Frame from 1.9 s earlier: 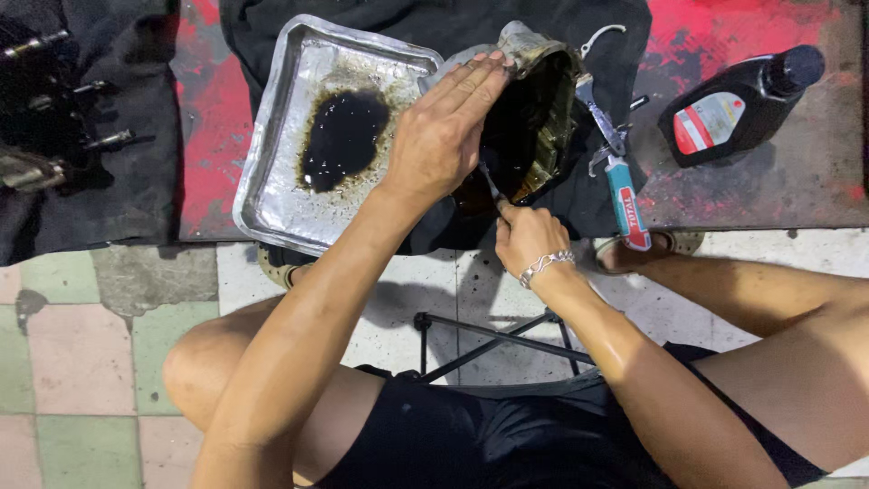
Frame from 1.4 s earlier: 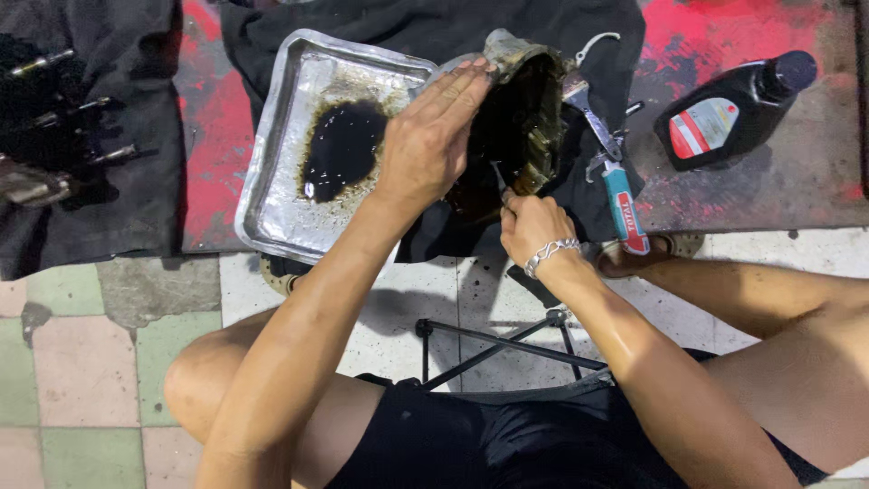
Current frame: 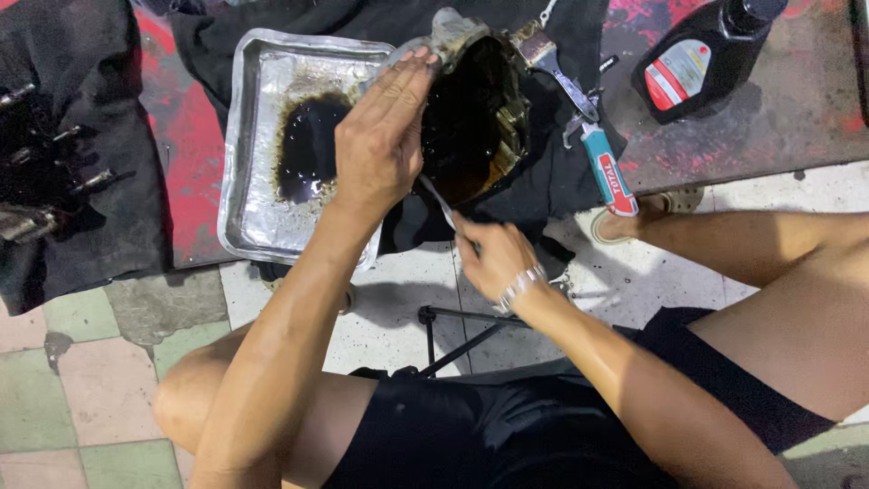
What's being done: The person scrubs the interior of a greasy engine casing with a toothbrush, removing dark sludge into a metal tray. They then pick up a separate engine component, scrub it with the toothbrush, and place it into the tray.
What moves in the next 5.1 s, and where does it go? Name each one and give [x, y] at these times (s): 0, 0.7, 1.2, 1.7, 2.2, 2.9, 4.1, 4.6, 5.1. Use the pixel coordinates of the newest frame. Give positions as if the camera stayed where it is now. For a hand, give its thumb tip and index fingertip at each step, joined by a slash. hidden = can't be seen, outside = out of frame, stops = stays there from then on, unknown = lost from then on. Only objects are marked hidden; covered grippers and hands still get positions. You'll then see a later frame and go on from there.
white toothbrush: [449, 215] [475, 220] [482, 198] [490, 222] [495, 180] [457, 196] [492, 166] [482, 188] [476, 209]
left hand: [416, 98]/[431, 58] [417, 102]/[435, 62] [428, 109]/[449, 65] [427, 114]/[451, 66] [425, 103]/[444, 61] [425, 106]/[442, 62] [430, 106]/[447, 60] stops
right hand: [461, 239]/[456, 221] [489, 245]/[480, 218] [490, 234]/[480, 206] [506, 255]/[496, 223] [502, 204]/[494, 182] [464, 216]/[466, 214] [509, 187]/[497, 168] [503, 211]/[496, 195] [493, 236]/[484, 215]

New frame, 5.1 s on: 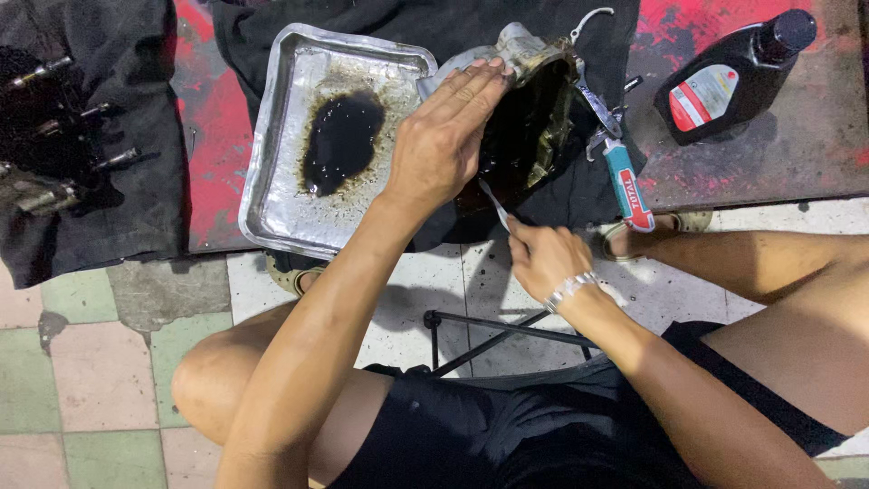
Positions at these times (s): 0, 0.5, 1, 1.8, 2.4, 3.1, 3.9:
white toothbrush: [504, 216] [509, 224] [510, 200] [516, 197] [533, 226] [540, 203] [517, 180]
right hand: [519, 243]/[511, 223] [522, 240]/[515, 225] [515, 232]/[510, 216] [528, 226]/[519, 205] [553, 255]/[541, 225] [560, 230]/[545, 203] [520, 202]/[515, 192]

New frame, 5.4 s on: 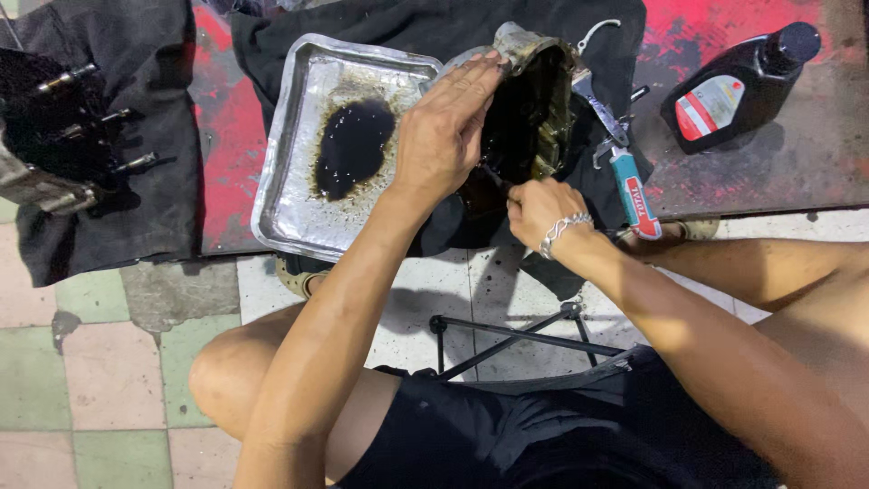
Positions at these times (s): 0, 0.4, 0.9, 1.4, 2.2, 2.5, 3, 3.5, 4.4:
greasy metal engine casing: [516, 117] [519, 114] [512, 118] [509, 118] [508, 122] [506, 122] [513, 119] [512, 125] [498, 131]
white toothbrush: [505, 187] [501, 194] [496, 222] [513, 227] [512, 217] [490, 195] [484, 207] [493, 231] [496, 241]
left hand: [483, 101]/[501, 65] [488, 102]/[504, 66] [486, 101]/[501, 68] [482, 101]/[497, 66] [481, 99]/[496, 68] [480, 100]/[495, 66] [486, 106]/[501, 73] [483, 114]/[501, 79] [458, 125]/[468, 88]
right hand: [515, 205]/[514, 202] [506, 211]/[503, 206] [515, 245]/[506, 228] [530, 249]/[520, 229] [524, 237]/[516, 219] [495, 209]/[497, 208] [497, 228]/[492, 212] [507, 255]/[496, 234] [507, 266]/[500, 242]

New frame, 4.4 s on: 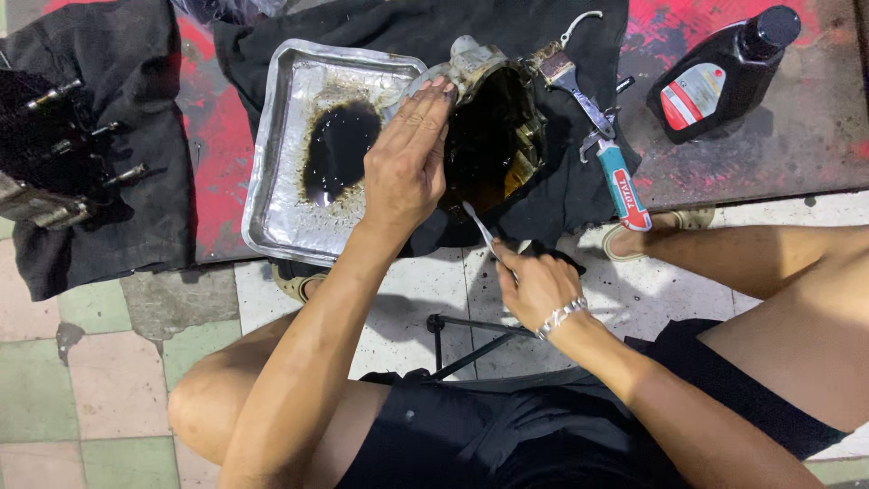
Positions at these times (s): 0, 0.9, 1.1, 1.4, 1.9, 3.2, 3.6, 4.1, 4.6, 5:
white toothbrush: [490, 239] [477, 237] [484, 244] [471, 228] [503, 230] [486, 205] [502, 206] [487, 206] [473, 216] [481, 208]
left hand: [441, 125]/[447, 88] [433, 125]/[443, 91] [438, 127]/[446, 91] [439, 126]/[447, 94] [440, 133]/[452, 95] [432, 134]/[453, 91] [443, 134]/[461, 90] [452, 138]/[473, 91] [445, 121]/[454, 83] [450, 123]/[452, 88]
right hand: [502, 264]/[494, 241] [485, 256]/[480, 237] [498, 271]/[492, 248] [480, 253]/[473, 230] [518, 250]/[504, 230] [505, 232]/[494, 213] [519, 241]/[504, 214] [492, 228]/[492, 220] [479, 231]/[479, 222] [489, 221]/[490, 210]

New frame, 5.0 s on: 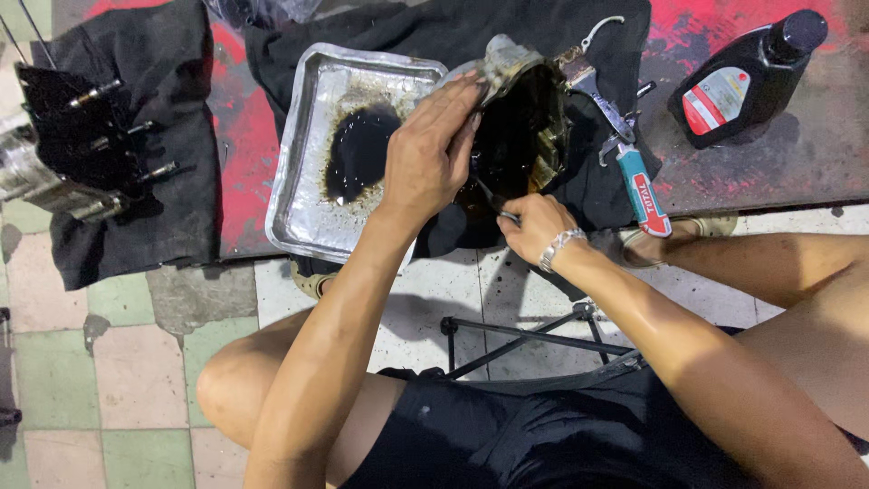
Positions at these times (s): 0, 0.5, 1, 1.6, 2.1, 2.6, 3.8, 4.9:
greasy metal engine casing: [508, 126] [493, 120] [523, 134] [516, 153] [535, 168] [543, 174] [533, 170] [518, 145]
white toothbrush: [498, 206] [565, 179] [602, 147] [595, 163] [599, 181] [579, 208] [535, 197] [532, 142]
left hand: [473, 119]/[476, 85] [442, 104]/[420, 73] [458, 173]/[448, 166] [479, 213]/[468, 196] [495, 230]/[486, 212] [499, 234]/[508, 233] [495, 234]/[504, 229] [484, 208]/[494, 205]
right hand: [506, 219]/[507, 208] [575, 202]/[567, 178] [612, 168]/[606, 143] [605, 184]/[599, 161] [609, 201]/[605, 181] [587, 237]/[579, 213] [537, 211]/[537, 191] [550, 158]/[531, 142]

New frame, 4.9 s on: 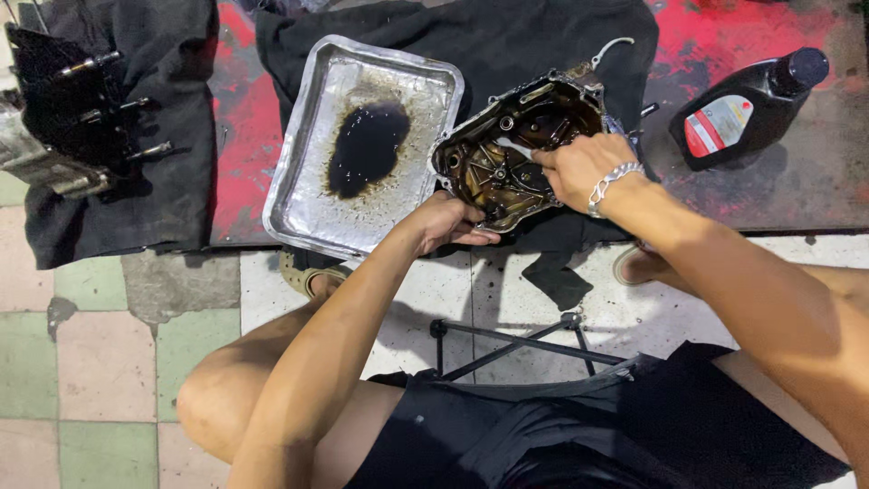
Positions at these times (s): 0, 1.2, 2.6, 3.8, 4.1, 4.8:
white toothbrush: [532, 153] [526, 155] [603, 189] [581, 178] [583, 188] [583, 196]
left hand: [480, 214]/[488, 212] [479, 214]/[487, 210] [441, 153]/[421, 138] [488, 205]/[499, 208] [510, 207]/[504, 217] [531, 137]/[514, 122]
right hand: [549, 170]/[532, 153] [548, 170]/[531, 158] [618, 212]/[611, 187] [600, 202]/[593, 170] [599, 211]/[588, 182] [599, 215]/[586, 194]

